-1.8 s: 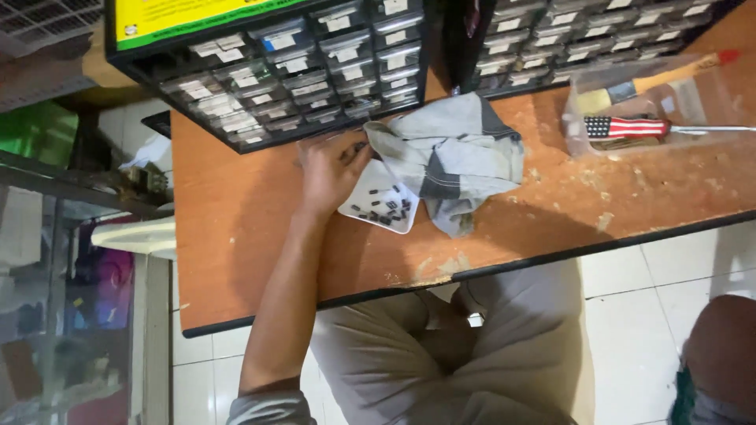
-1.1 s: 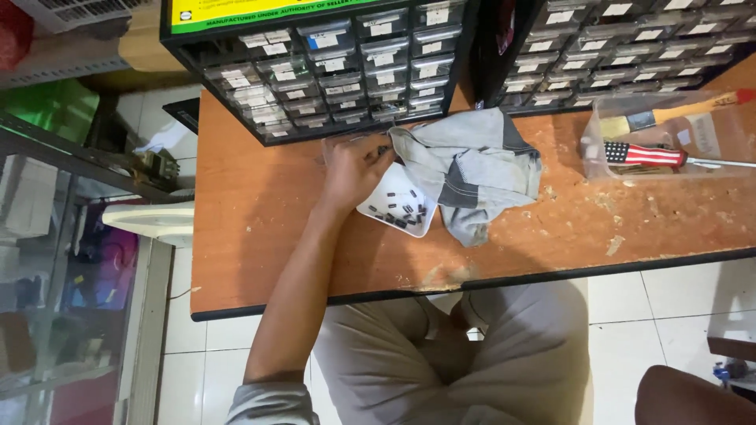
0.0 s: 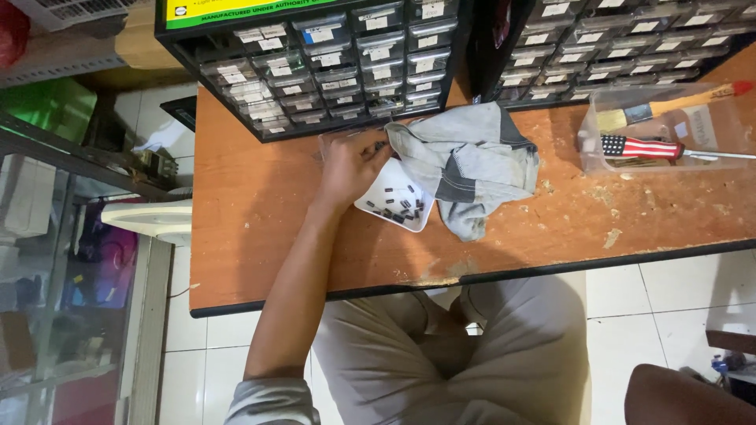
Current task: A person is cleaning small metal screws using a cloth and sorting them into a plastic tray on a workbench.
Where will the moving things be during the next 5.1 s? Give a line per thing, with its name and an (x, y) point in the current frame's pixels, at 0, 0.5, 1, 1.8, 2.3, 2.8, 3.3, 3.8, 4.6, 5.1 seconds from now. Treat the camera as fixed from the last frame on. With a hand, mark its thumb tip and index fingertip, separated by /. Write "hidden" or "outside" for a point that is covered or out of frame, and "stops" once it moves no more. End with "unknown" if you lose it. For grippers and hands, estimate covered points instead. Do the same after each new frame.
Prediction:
gray cloth: (467, 163) (467, 163) (484, 159) stops

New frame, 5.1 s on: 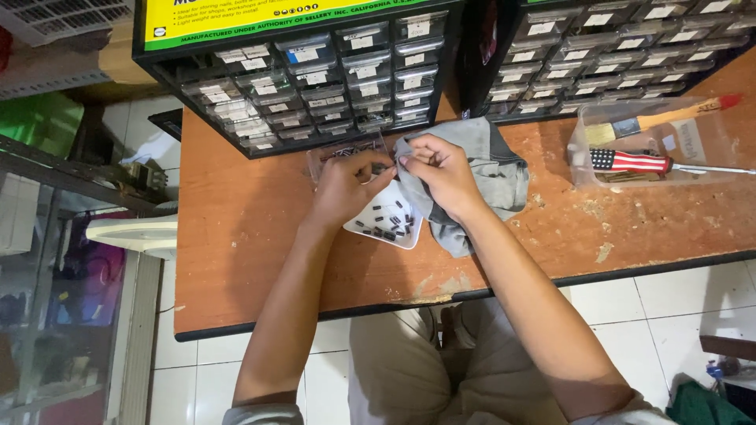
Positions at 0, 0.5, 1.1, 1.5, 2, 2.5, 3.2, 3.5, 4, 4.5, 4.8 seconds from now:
handful of small dark parts: (372, 171) (369, 169) (369, 165) (370, 162) (370, 158) (370, 163) (359, 159) (372, 171) stops
left hand: (389, 172)/(389, 163) (389, 164)/(388, 154) (338, 154)/(356, 141) (359, 158)/(374, 158) (377, 156)/(382, 148) (386, 161)/(391, 144) (388, 150)/(387, 147) (397, 165)/(396, 171) (392, 163)/(392, 158) (393, 159)/(393, 154) (392, 166)/(392, 162)
right hand: (404, 163)/(404, 151) (398, 162)/(401, 153) (412, 146)/(413, 136) (403, 154)/(406, 146) (388, 170)/(389, 157) (391, 177)/(393, 161) (395, 162)/(395, 151) (397, 153)/(395, 146) (396, 159)/(396, 153) stops

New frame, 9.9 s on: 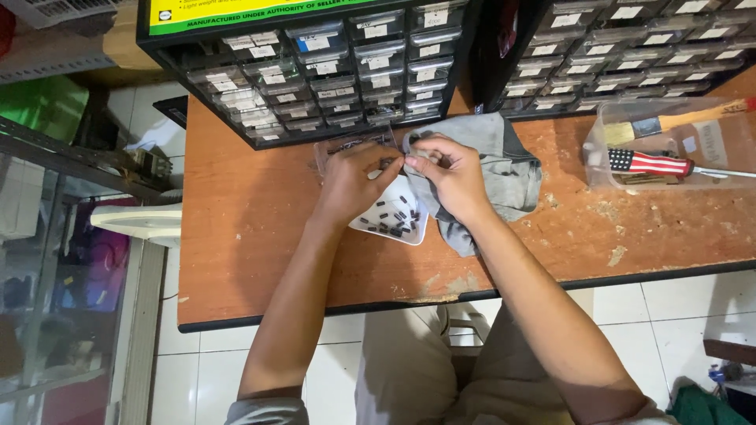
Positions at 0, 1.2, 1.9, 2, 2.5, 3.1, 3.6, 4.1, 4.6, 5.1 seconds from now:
left hand: (403, 159)/(402, 154) (400, 162)/(404, 152) (405, 162)/(397, 152) (409, 161)/(401, 155) (402, 157)/(398, 153) (364, 144)/(363, 134) (351, 158)/(378, 144) (381, 161)/(397, 143) (383, 170)/(397, 149) (409, 164)/(397, 168)
right hand: (408, 158)/(411, 149) (405, 162)/(409, 153) (409, 160)/(412, 149) (407, 161)/(412, 148) (410, 155)/(413, 146) (415, 150)/(418, 148) (416, 150)/(421, 149) (396, 172)/(395, 161) (403, 179)/(405, 170) (409, 171)/(418, 169)

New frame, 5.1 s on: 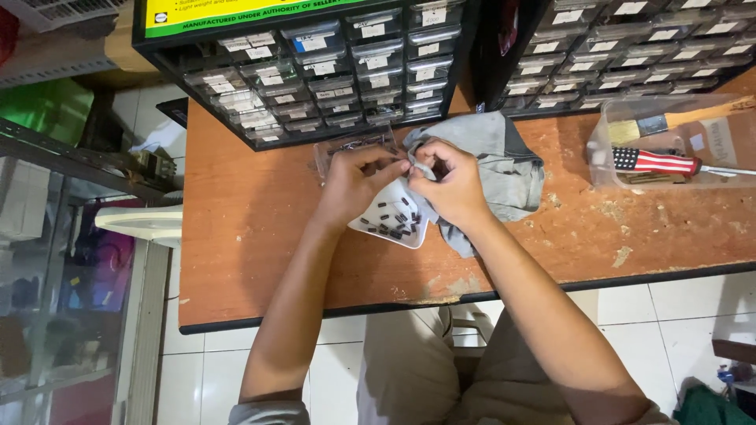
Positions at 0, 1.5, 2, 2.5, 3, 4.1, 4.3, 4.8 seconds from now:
right hand: (410, 171)/(418, 169) (408, 159)/(411, 149) (405, 158)/(412, 152) (404, 156)/(412, 156) (414, 151)/(420, 172) (411, 154)/(419, 173) (411, 152)/(416, 170) (405, 161)/(406, 153)

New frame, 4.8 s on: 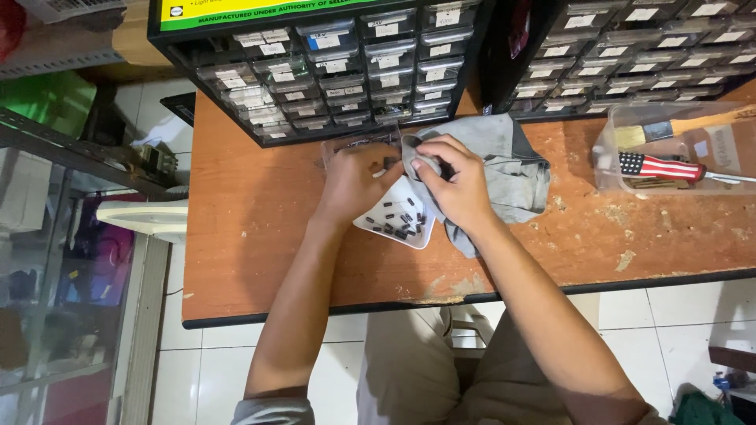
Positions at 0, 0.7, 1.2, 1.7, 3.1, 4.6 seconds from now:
handful of small dark parts: (382, 165) (383, 167) (388, 169) hidden (378, 136) (390, 165)
left hand: (405, 162)/(402, 156) (403, 163)/(406, 154) (407, 170)/(405, 164) (397, 163)/(399, 155) (378, 150)/(371, 121) (409, 160)/(413, 151)
right hand: (412, 162)/(413, 153) (414, 161)/(420, 156) (413, 165)/(418, 161) (422, 148)/(428, 146) (415, 158)/(424, 150) (416, 166)/(423, 136)

